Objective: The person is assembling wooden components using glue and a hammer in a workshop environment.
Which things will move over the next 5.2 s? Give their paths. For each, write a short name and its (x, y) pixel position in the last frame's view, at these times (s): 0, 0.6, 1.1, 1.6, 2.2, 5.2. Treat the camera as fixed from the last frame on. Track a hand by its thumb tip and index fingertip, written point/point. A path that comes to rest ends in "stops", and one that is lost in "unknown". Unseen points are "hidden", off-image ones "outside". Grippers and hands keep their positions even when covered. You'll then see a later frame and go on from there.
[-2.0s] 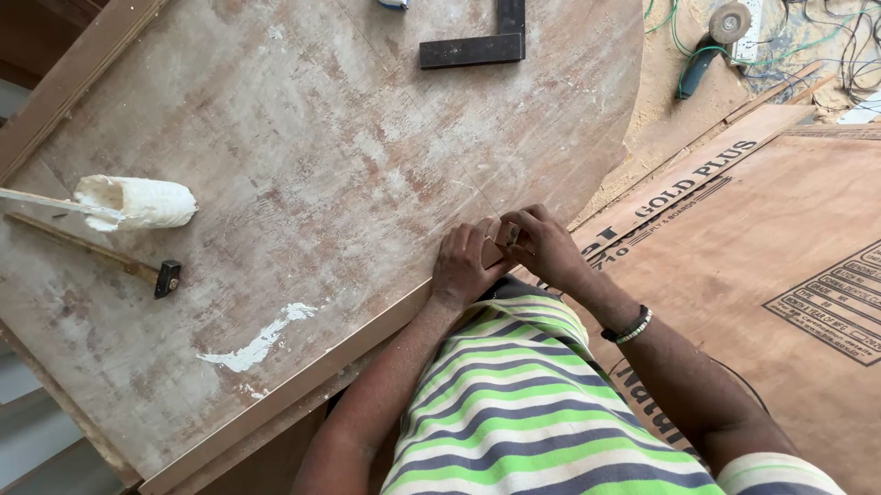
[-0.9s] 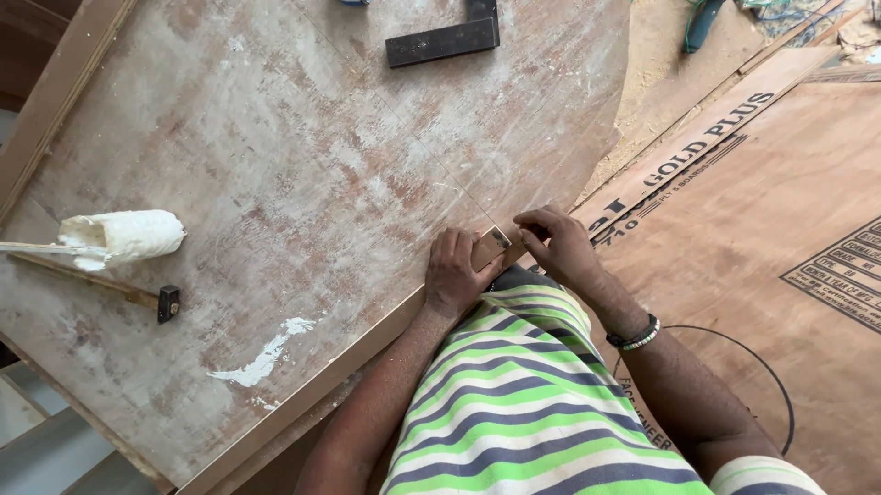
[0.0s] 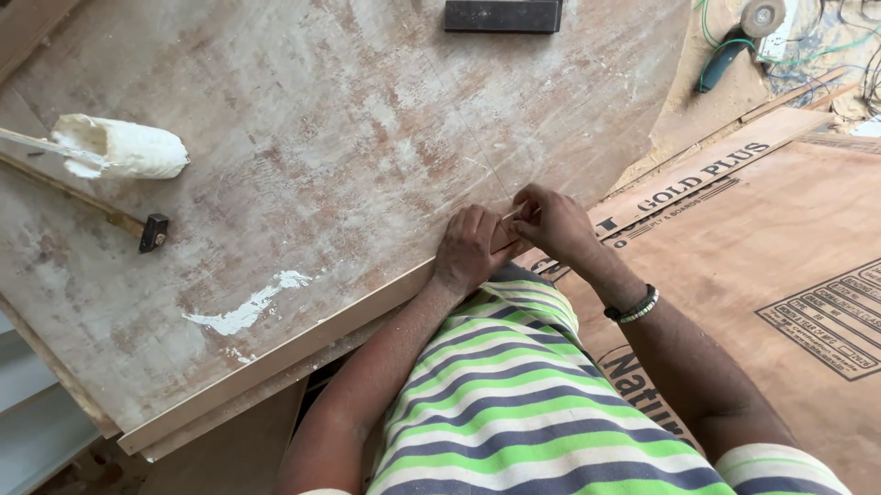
long wooden strip: (324, 336) (316, 337) (352, 317) (363, 308) (300, 356) hidden
small wooden block: (518, 221) (516, 230) (518, 228) (518, 225) (450, 212) (145, 425)
left hand: (524, 247)/(496, 220) (511, 256)/(490, 216) (493, 258)/(480, 234) (493, 258)/(479, 231) (433, 276)/(403, 217) (123, 433)/(136, 415)
right hand: (514, 226)/(521, 206) (522, 221)/(519, 209) (525, 223)/(521, 209) (521, 239)/(514, 208) (465, 227)/(443, 193) unknown

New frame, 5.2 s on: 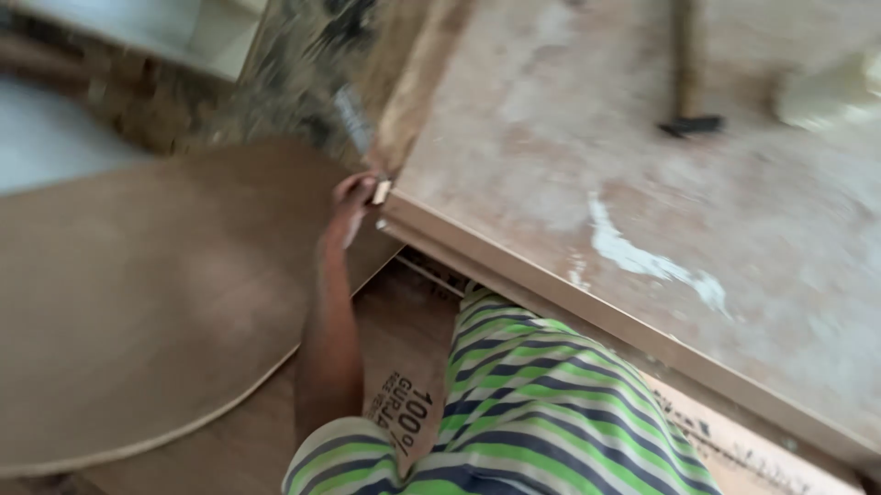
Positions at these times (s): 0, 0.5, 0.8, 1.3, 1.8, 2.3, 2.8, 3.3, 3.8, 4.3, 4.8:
long wooden strip: hidden hidden hidden (584, 329) (694, 387) (701, 386) (700, 384) (601, 331) (669, 369) (741, 417) (744, 409)
small wooden block: (380, 193) (378, 199) (380, 198) (351, 186) (477, 232) (654, 295) (787, 420) (681, 312) (794, 428) outside outside
left hand: (368, 181)/(378, 174) (372, 197)/(374, 182) (376, 193)/(379, 178) (357, 171)/(352, 165) (654, 330)/(684, 297) (647, 308)/(666, 285) (776, 429)/(756, 397) (501, 273)/(491, 233) (658, 344)/(670, 314) (785, 455)/(828, 434) (757, 434)/(802, 404)

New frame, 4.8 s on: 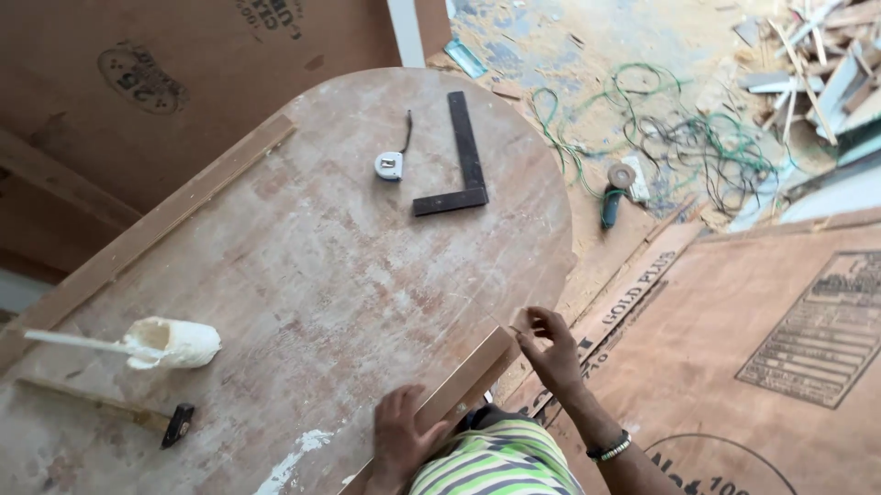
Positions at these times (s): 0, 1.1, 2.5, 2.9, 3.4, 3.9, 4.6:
long wooden strip: (379, 461) outside (297, 483) outside (308, 470) (298, 482) (301, 471)
small wooden block: (523, 323) (438, 276) stops
hammer with wooden handle: (110, 407) (110, 407) (110, 407) (110, 407) (110, 407) (110, 407) (111, 440)
left hand: (445, 422)/(421, 384) outside outside outside outside outside outside
right hand: (519, 335)/(531, 308) (426, 393)/(421, 386) (343, 346)/(342, 340) (392, 351)/(393, 340) (450, 279)/(451, 273) (266, 447)/(253, 435) (162, 494)/(165, 462)

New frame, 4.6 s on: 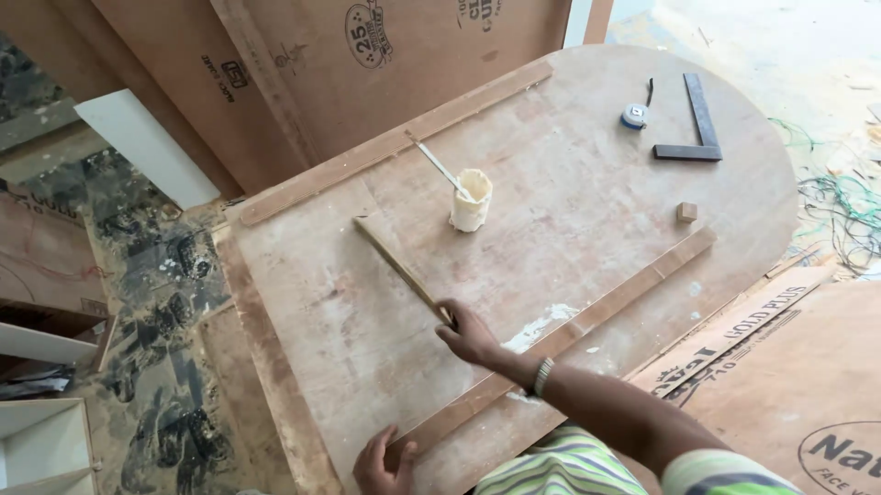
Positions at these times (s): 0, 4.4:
hammer with wooden handle: (407, 275) (189, 481)
left hand: (413, 441)/(392, 428) outside
right hand: (438, 330)/(438, 307) outside

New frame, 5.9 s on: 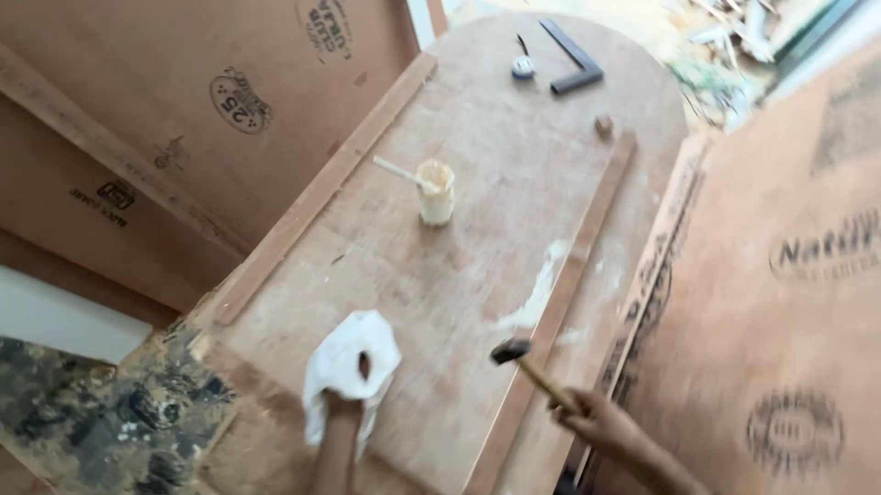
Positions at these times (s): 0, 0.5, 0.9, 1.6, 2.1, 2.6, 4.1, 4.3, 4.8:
hammer with wooden handle: (546, 385) (565, 329) (581, 321) (578, 323) (594, 326) (610, 363) (580, 409) (567, 419) (556, 435)
few small nails: hidden hidden hidden (371, 391) (465, 370) (457, 364) stops
left hand: (404, 355)/(396, 348) (416, 367)/(405, 360) (412, 410)/(398, 402) (374, 383)/(377, 387) (473, 364)/(461, 362) (466, 437)/(459, 439) (495, 446)/(489, 443) stops
right hand: (558, 414)/(557, 410) (579, 351)/(581, 354) (595, 348)/(596, 349) (594, 346)/(593, 346) (607, 353)/(601, 351) (624, 383)/(619, 381) (607, 436)/(587, 425) (600, 435)/(597, 431) (594, 449)/(595, 438)

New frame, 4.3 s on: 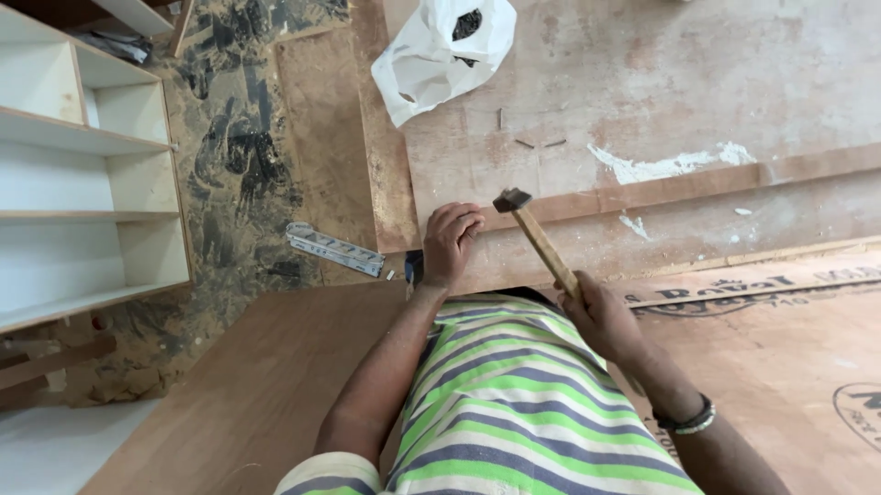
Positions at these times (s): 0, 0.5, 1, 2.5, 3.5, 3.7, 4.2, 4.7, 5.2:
hammer with wooden handle: (553, 264) (532, 264) (568, 272) (602, 266) (676, 237) (696, 239) (711, 258) (682, 249) (726, 258)
white plastic bag of nails: (445, 52) (445, 52) (445, 52) (449, 33) (462, 42) stops
left hand: (482, 220)/(478, 215) (479, 221)/(474, 213) (485, 237)/(461, 196) (446, 62)/(447, 52) (451, 118)/(445, 127) (528, 200)/(519, 196) (628, 204)/(619, 199) (623, 205)/(616, 197) (621, 222)/(602, 163)
right hand: (561, 297)/(563, 294) (545, 299)/(554, 296) (561, 295)/(560, 282) (594, 302)/(591, 292) (680, 277)/(677, 277) (701, 283)/(696, 272) (714, 295)/(710, 286) (698, 287)/(696, 271) (714, 285)/(710, 268)

